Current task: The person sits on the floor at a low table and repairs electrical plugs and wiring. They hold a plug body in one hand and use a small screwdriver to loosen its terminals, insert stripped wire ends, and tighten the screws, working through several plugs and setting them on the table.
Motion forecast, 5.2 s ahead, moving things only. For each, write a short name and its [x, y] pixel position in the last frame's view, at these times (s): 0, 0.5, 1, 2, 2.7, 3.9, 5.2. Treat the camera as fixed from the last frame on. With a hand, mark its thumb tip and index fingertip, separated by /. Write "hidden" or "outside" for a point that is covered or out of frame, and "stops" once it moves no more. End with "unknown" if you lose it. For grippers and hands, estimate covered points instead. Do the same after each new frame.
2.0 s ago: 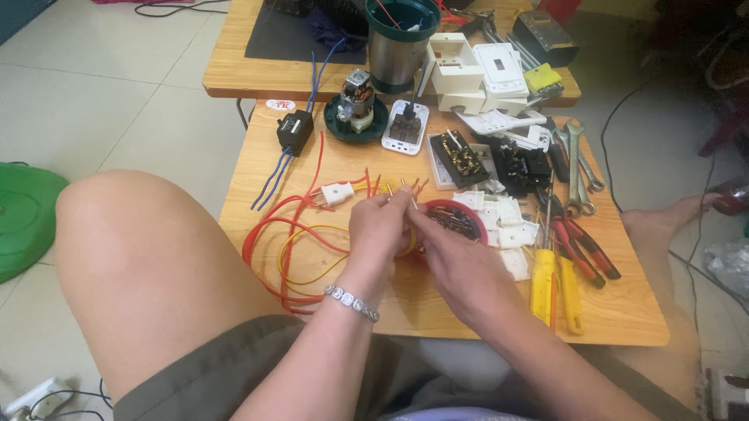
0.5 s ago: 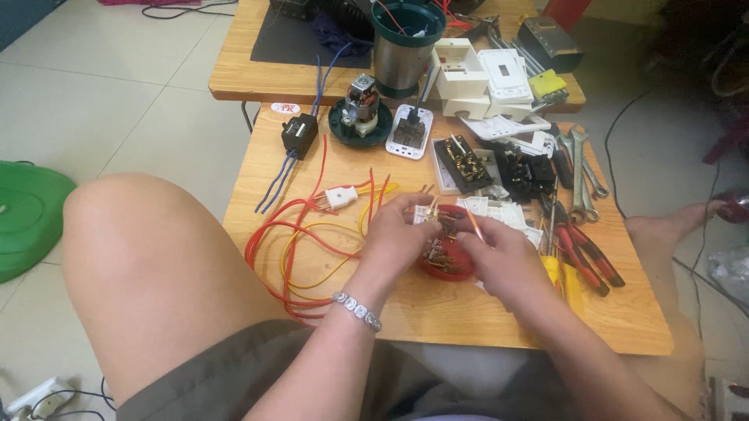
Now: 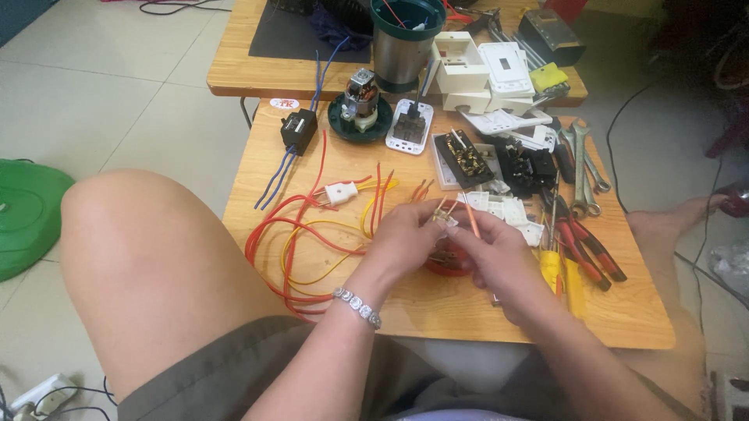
small orange screwdriver: [473, 220] [512, 219] [546, 211] [452, 217] [474, 239] [463, 224] [459, 222]
white plug body half: [445, 220] [472, 226] [514, 218] hidden hidden hidden hidden
brass plug pin: [452, 208] [449, 214] [453, 216] [431, 187] [442, 193] stops
left hand: [444, 225]/[452, 205] [445, 223]/[454, 209] [448, 219]/[447, 205] [424, 190]/[432, 196] [434, 197]/[436, 199] stops
right hand: [449, 232]/[450, 222] [483, 234]/[488, 225] [529, 218]/[533, 214] [471, 227]/[461, 214] [480, 227]/[464, 225] [481, 247]/[477, 226] [474, 242]/[474, 228]

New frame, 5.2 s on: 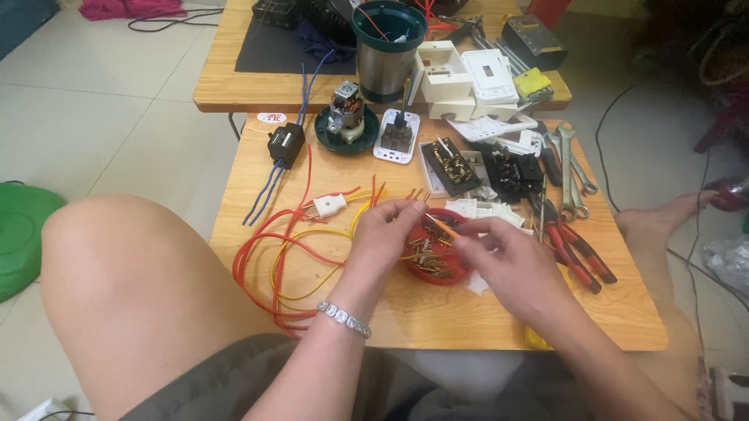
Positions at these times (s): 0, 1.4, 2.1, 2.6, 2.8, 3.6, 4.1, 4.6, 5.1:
small orange screwdriver: [446, 229] [454, 236] [449, 234] [453, 231] [487, 230] [464, 248] [479, 239] [481, 224] [440, 227]
brass plug pin: hidden hidden hidden hidden hidden [432, 268] [444, 250] [449, 239] [414, 192]
left hand: [421, 205]/[423, 209] [429, 211]/[429, 213] [429, 211]/[429, 213] [427, 208]/[425, 213] [420, 206]/[420, 212] [426, 243]/[427, 237] [435, 230]/[438, 230] [444, 250]/[445, 241] [408, 196]/[413, 198]
right hand: [461, 248]/[461, 234] [465, 250]/[467, 242] [467, 244]/[453, 255] [466, 235]/[456, 256] [467, 249]/[467, 244] [447, 277]/[450, 273] [456, 256]/[456, 258] [461, 233]/[460, 239] [457, 247]/[447, 228]

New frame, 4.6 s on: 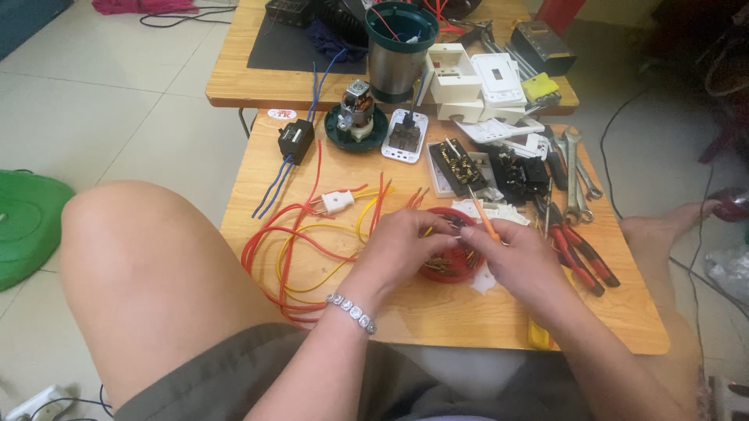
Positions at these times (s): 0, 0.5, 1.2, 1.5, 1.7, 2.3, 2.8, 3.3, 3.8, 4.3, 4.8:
small orange screwdriver: [487, 222] [447, 224] [449, 223] [452, 224] [454, 227] [459, 229] stops
brass plug pin: [455, 236] [422, 189] [430, 194] [434, 195] [435, 198] stops
left hand: [450, 247]/[451, 238] [416, 192]/[420, 196] [424, 194]/[426, 202] [426, 200]/[428, 203] [427, 203]/[429, 205] [430, 206]/[432, 208] [428, 202]/[429, 206] [427, 204]/[429, 207] [430, 206]/[431, 210] stops
right hand: [467, 230]/[466, 237] [464, 243]/[453, 225] [471, 237]/[457, 222] [471, 239]/[456, 226] [471, 246]/[461, 227] [468, 250]/[462, 226] [474, 253]/[467, 226] stops

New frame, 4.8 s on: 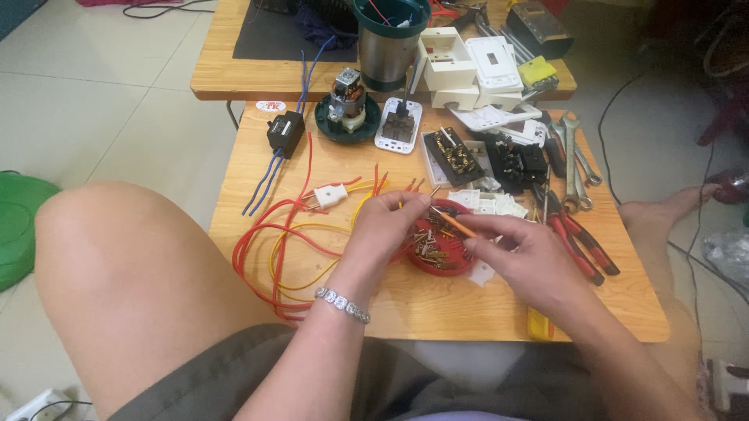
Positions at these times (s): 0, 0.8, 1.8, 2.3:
right hand: [470, 248]/[464, 221] [471, 244]/[467, 214] [466, 246]/[474, 234] [468, 235]/[464, 237]

